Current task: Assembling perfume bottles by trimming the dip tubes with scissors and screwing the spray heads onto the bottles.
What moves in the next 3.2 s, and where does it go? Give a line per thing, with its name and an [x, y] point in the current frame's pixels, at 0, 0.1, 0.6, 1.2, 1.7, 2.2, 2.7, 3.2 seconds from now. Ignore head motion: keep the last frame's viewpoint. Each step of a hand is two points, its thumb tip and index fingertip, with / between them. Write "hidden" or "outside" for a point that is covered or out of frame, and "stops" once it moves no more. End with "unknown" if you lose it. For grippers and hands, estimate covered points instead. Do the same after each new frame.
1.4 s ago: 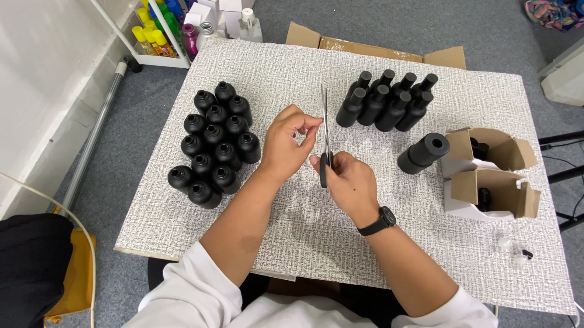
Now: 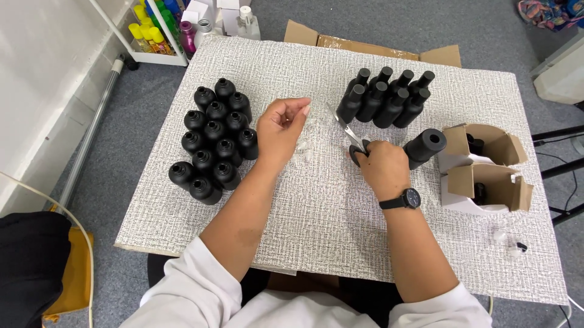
clear spray head with dip tube: [299, 110] [299, 110] [308, 117] [311, 143] [319, 151] [314, 154] [311, 152] [336, 130]
open black perfume bottle: [225, 91] [225, 91] [225, 91] [225, 91] [225, 89] [226, 87] [227, 85] [266, 33]
left hand: [306, 110]/[307, 99] [305, 110]/[304, 99] [306, 112]/[313, 103] [307, 114]/[311, 109] [265, 88]/[249, 66] [217, 93]/[229, 83] [223, 96]/[229, 82] [270, 28]/[252, 13]
right hand: [361, 156]/[369, 152] [360, 159]/[370, 157] [362, 160]/[367, 156] [313, 160]/[317, 145] [315, 155]/[318, 144] [307, 159]/[310, 147] [308, 158]/[309, 146] [329, 141]/[339, 128]

